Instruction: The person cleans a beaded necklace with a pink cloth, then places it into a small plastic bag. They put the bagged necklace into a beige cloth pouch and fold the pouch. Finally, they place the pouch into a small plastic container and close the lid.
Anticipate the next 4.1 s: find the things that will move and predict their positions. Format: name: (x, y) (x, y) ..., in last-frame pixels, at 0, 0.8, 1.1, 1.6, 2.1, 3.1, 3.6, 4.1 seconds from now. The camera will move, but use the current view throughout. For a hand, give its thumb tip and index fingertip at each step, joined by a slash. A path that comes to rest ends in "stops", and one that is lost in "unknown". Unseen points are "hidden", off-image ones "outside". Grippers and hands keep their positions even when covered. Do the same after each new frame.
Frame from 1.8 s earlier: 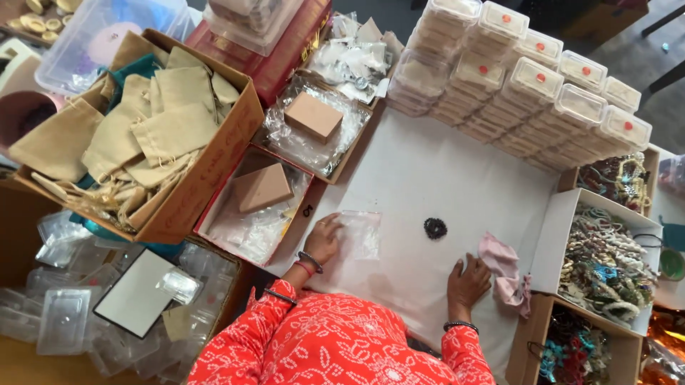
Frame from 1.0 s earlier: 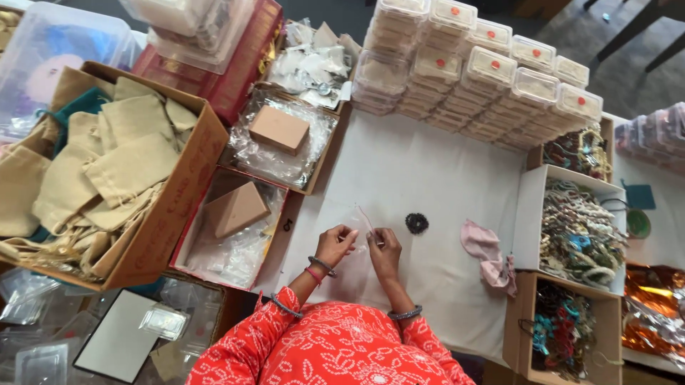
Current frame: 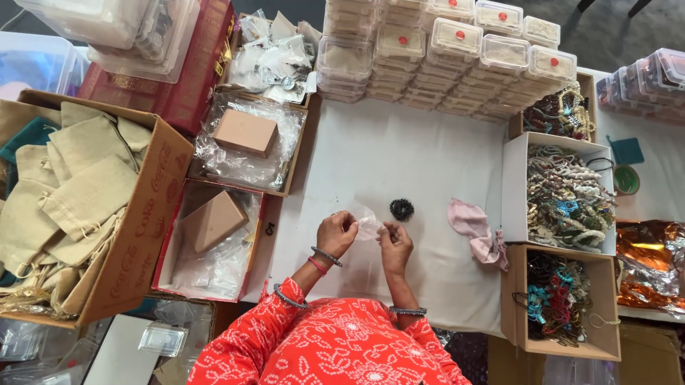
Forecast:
black beaded necklace: (401, 209) (401, 207) (399, 208) (400, 211) (399, 221) (382, 218) stops
left hand: (357, 222)/(353, 226) (359, 219)/(357, 221) (357, 220)/(355, 221) (358, 218)/(355, 220) (369, 217)/(365, 218) (374, 223)/(371, 221) (375, 220)/(372, 219) (375, 218)/(373, 218)
right hand: (384, 227)/(384, 224) (406, 204)/(413, 195) (404, 207)/(409, 198) (405, 212)/(410, 202) (406, 221)/(409, 216) (378, 221)/(384, 215) (381, 221)/(381, 210) (400, 220)/(399, 214)

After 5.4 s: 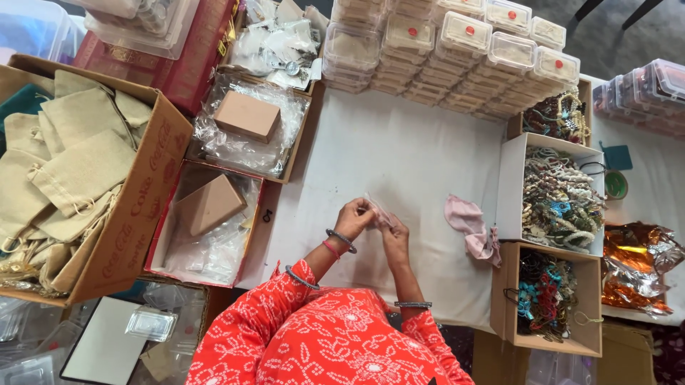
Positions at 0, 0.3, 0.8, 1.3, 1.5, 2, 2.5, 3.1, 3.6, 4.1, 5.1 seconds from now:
small clear plastic zip bag: (377, 213) (382, 211) (381, 216) (389, 218) (387, 214) (380, 215) (386, 214) (374, 221) (383, 209) (422, 206) (419, 211)
black beaded necklace: (376, 219) (374, 221) (368, 225) (377, 221) (379, 221) (369, 230) (374, 225) (373, 226) (386, 216) (423, 209) (418, 215)
beige drawstring pouch: (20, 192) (20, 192) (20, 192) (20, 192) (20, 192) (20, 192) (20, 192) (20, 192) (20, 192) (4, 180) (194, 108)
left hand: (373, 211)/(372, 212) (353, 196)/(357, 196) (366, 208)/(372, 218) (367, 210)/(374, 212) (371, 218)/(376, 218) (368, 216)/(374, 211) (361, 205)/(374, 210) (366, 210)/(381, 216) (374, 209)/(364, 193) (51, 169)/(23, 174) (226, 150)/(219, 150)
right hand: (378, 222)/(382, 211) (393, 215)/(386, 207) (391, 217)/(391, 210) (381, 226)/(387, 217) (381, 226)/(385, 216) (393, 221)/(391, 215) (394, 221)/(400, 211) (384, 236)/(386, 220) (385, 216)/(389, 211) (414, 210)/(433, 203) (402, 219)/(418, 207)

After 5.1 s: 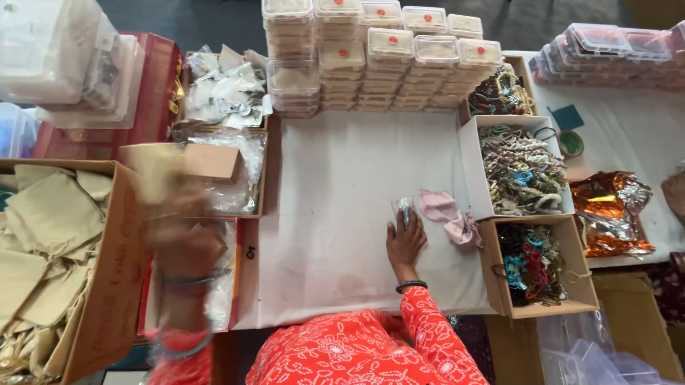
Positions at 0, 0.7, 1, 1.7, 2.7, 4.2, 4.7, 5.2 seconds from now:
small clear plastic zip bag: (404, 212) (398, 213) (400, 214) (394, 217) (380, 226) (378, 233) stops
black beaded necklace: (404, 216) (397, 218) (399, 220) (394, 221) (382, 231) (385, 237) (388, 229) (381, 234)
beige drawstring pouch: (153, 171) (326, 208) (326, 208) (326, 208) (326, 208) (344, 218) (351, 219) (350, 222)
left hand: (192, 202)/(186, 204) (359, 253)/(355, 239) (340, 238)/(337, 230) (378, 239)/(373, 234) (383, 228)/(379, 219) (359, 225)/(356, 227) (365, 230)/(362, 231) (371, 233)/(368, 232)
right hand: (389, 223)/(401, 209) (391, 225)/(399, 211) (421, 215)/(420, 212) (397, 223)/(406, 215) (386, 236)/(381, 233) (382, 236)/(383, 225) (380, 229)/(385, 223) (376, 234)/(384, 223)

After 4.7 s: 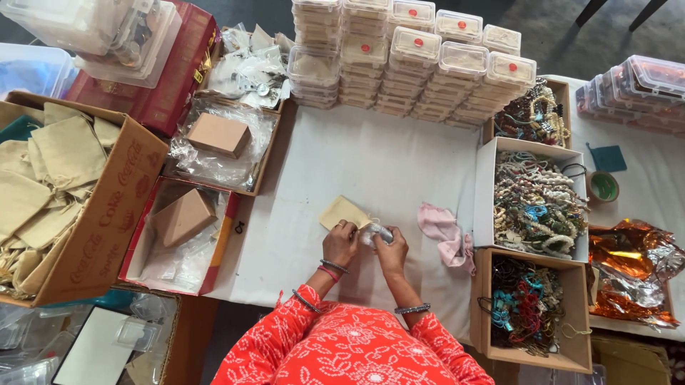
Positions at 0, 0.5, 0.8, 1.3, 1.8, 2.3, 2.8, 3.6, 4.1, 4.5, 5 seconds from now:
beige drawstring pouch: (345, 217) (342, 219) (340, 221) (339, 230) (349, 229) (361, 227) (369, 226) (371, 249) (394, 203) stops
pink cloth: (445, 236) (445, 236) (445, 236) (445, 236) (445, 236) (445, 236) (445, 236) (445, 236) (445, 236) (437, 226) (452, 216)
left hand: (357, 231)/(354, 231) (362, 234)/(359, 233) (361, 235)/(358, 234) (364, 238)/(359, 236) (367, 237)/(362, 236) (356, 226)/(352, 227) (344, 218)/(342, 215) (366, 240)/(368, 240) (337, 222)/(334, 215) (314, 259)/(314, 254) (358, 240)/(351, 225)
right hand: (373, 233)/(381, 228) (367, 237)/(378, 228) (368, 234)/(373, 224) (370, 240)/(369, 234) (369, 237)/(367, 235) (376, 235)/(386, 218) (387, 231)/(387, 213) (371, 245)/(370, 235) (403, 208)/(407, 201) (440, 219)/(451, 200) (462, 196)/(461, 190)

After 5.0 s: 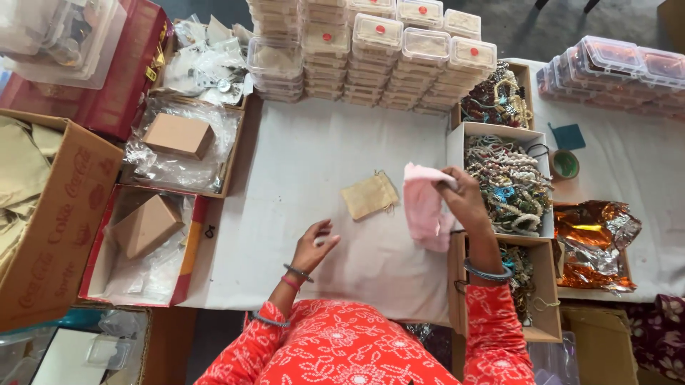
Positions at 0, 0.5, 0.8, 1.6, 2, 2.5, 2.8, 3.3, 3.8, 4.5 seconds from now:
pink cloth: (427, 206) (376, 188) (320, 244) (340, 230) (347, 228) (348, 229) (349, 228) (346, 229) (347, 243) (348, 246)
left hand: (335, 236)/(328, 221) (322, 211)/(350, 219) (295, 205)/(320, 199) (225, 224)/(236, 225) (290, 236)/(289, 214) (282, 214)/(279, 209) (282, 207)/(280, 200) (262, 242)/(266, 241) (304, 280)/(308, 257) (308, 218)/(314, 202)
right hand: (436, 186)/(434, 180) (427, 171)/(429, 161) (413, 265)/(393, 257) (423, 247)/(406, 237) (370, 236)/(371, 219) (387, 237)/(391, 232) (378, 247)/(381, 231) (383, 249)/(382, 238) (401, 281)/(398, 276) (424, 245)/(425, 238)

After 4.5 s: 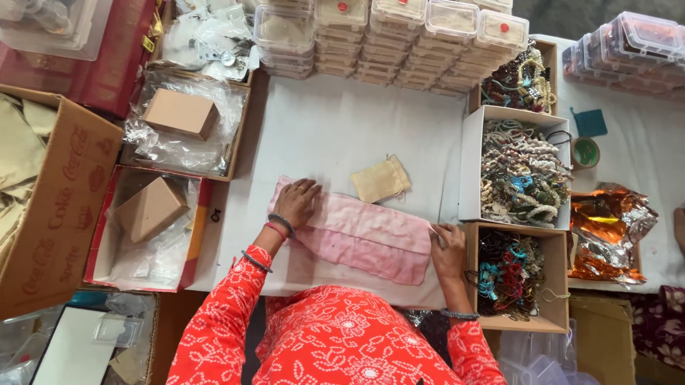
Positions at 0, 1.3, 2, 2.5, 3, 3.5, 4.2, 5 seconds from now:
pink cloth: (353, 231) (350, 232) (354, 232) (355, 226) (363, 217) (360, 224) (347, 225) (314, 222)
left hand: (311, 202)/(318, 186) (302, 256)/(304, 253) (289, 217)/(270, 203) (274, 204)/(266, 185) (278, 210)/(276, 188) (280, 204)/(279, 199) (272, 218)/(269, 187) (286, 212)/(274, 193)
right hand: (431, 232)/(432, 225) (426, 286)/(418, 276) (418, 251)/(439, 239) (438, 243)/(450, 232) (449, 239)/(453, 231) (443, 227)/(448, 220) (418, 220)/(431, 203) (348, 230)/(362, 217)

